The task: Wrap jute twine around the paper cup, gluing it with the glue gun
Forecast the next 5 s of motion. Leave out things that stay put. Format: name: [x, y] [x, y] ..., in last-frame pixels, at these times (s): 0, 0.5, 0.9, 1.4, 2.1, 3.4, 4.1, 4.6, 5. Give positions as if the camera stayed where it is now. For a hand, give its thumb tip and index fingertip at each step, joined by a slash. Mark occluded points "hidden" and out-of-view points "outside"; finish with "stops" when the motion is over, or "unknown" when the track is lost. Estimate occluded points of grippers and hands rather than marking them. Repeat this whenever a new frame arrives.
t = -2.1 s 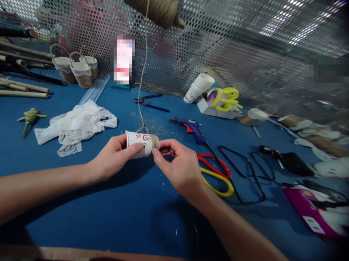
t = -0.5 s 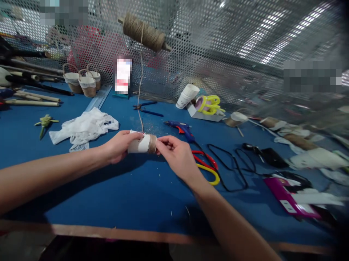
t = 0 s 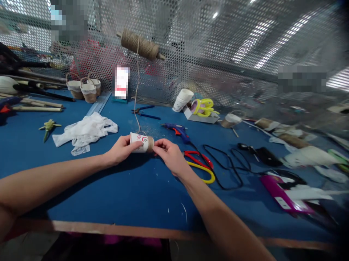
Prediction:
white printed paper cup with twine-wrapped base: [142, 144] [143, 145] [145, 155] [145, 158] [145, 160] [148, 162] [148, 163] [147, 159] [142, 147]
jute twine strand: [135, 105] [138, 104] [143, 112] [146, 110] [156, 105] [158, 108] [153, 110] [149, 110] [137, 108]
left hand: [144, 142]/[145, 141] [143, 147]/[145, 147] [144, 160]/[144, 162] [146, 157]/[147, 157] [147, 159]/[148, 161] [147, 167]/[148, 169] [148, 168]/[144, 172] [148, 161]/[149, 160] [145, 142]/[146, 143]
right hand: [153, 147]/[153, 147] [158, 141]/[158, 144] [153, 144]/[150, 146] [156, 142]/[155, 144] [160, 137]/[159, 139] [160, 140]/[160, 143] [154, 144]/[157, 149] [152, 142]/[152, 147] [151, 148]/[153, 148]

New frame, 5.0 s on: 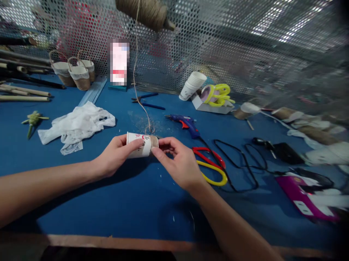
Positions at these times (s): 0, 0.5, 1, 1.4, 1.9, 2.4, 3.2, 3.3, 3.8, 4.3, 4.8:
white printed paper cup with twine-wrapped base: [142, 145] [143, 144] [146, 145] [144, 145] [149, 154] [147, 156] [147, 158] [148, 158] [148, 159] [148, 149] [141, 149]
jute twine strand: [136, 96] [138, 96] [137, 95] [137, 97] [141, 96] [147, 98] [148, 98] [149, 98] [149, 98] [142, 96] [139, 96]
left hand: [146, 139]/[148, 140] [145, 142]/[148, 142] [148, 145]/[151, 145] [149, 146]/[150, 143] [150, 161]/[151, 161] [151, 154]/[148, 155] [152, 157]/[149, 157] [152, 157]/[149, 157] [152, 158]/[149, 158] [149, 155]/[153, 152] [149, 144]/[145, 148]
right hand: [153, 148]/[156, 146] [151, 152]/[156, 147] [159, 146]/[162, 150] [157, 145]/[163, 141] [155, 141]/[148, 142] [157, 143]/[160, 148] [153, 145]/[159, 150] [153, 145]/[159, 150] [154, 145]/[159, 149] [161, 143]/[155, 140] [145, 160]/[147, 144]

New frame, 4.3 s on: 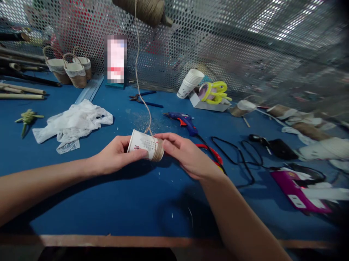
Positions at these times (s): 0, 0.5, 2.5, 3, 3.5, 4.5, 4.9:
white printed paper cup with twine-wrapped base: [146, 146] [139, 147] [138, 140] stops
blue hot glue gun: [184, 120] [184, 120] [186, 152] [184, 153] [187, 153] [189, 149] [189, 150]
left hand: [148, 152]/[151, 149] [147, 142]/[143, 145] [144, 134]/[141, 141] [144, 134]/[142, 141] [144, 135]/[141, 142] stops
right hand: [159, 140]/[153, 137] [143, 157]/[145, 141] [174, 162]/[193, 181] [174, 161]/[184, 178] [176, 164]/[191, 179] [176, 160]/[199, 183] [178, 158]/[190, 178]

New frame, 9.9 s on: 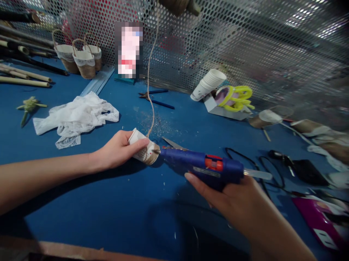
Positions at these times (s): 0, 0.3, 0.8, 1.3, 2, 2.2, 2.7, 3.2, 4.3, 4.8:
blue hot glue gun: [206, 166] [205, 162] [203, 158] [198, 154] [211, 159] [212, 160] [214, 163] [213, 163] [210, 126] [199, 120]
jute twine strand: [148, 86] [149, 85] [149, 85] [149, 85] [152, 84] [152, 82] [151, 82] [151, 83] [143, 78] [146, 73]
left hand: [150, 141]/[148, 149] [150, 141]/[149, 150] [149, 142]/[146, 152] [148, 142]/[144, 152] [147, 151]/[141, 160] [147, 151]/[140, 161] [147, 149]/[144, 158] [146, 148]/[143, 159] [149, 144]/[152, 143] [152, 151]/[154, 149]
right hand: [188, 173]/[196, 190] [189, 170]/[213, 203] [187, 166]/[211, 189] [185, 164]/[210, 190] [192, 168]/[217, 194] [193, 170]/[218, 197] [194, 172]/[221, 202] [193, 174]/[220, 203] [198, 128]/[206, 135] [185, 118]/[188, 124]

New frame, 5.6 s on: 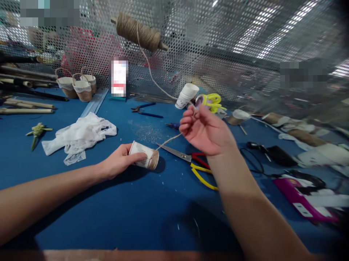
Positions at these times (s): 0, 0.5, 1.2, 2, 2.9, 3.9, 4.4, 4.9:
white printed paper cup with twine-wrapped base: [144, 156] [149, 168] [149, 167] [146, 163] [148, 164] [149, 163] stops
jute twine strand: [169, 96] [148, 109] [136, 123] [142, 120] [141, 120] [141, 115] stops
left hand: [148, 156]/[149, 154] [152, 170]/[155, 169] [153, 170]/[152, 169] [152, 160]/[151, 161] [152, 165]/[153, 165] [151, 167]/[152, 165] [149, 168]/[150, 170] [147, 170]/[146, 175]
right hand: [196, 106]/[190, 109] [170, 119]/[156, 128] [154, 144]/[153, 144] [161, 140]/[163, 139] [157, 142]/[158, 143] [155, 146]/[157, 147] [154, 146]/[156, 148] [157, 139]/[155, 145]

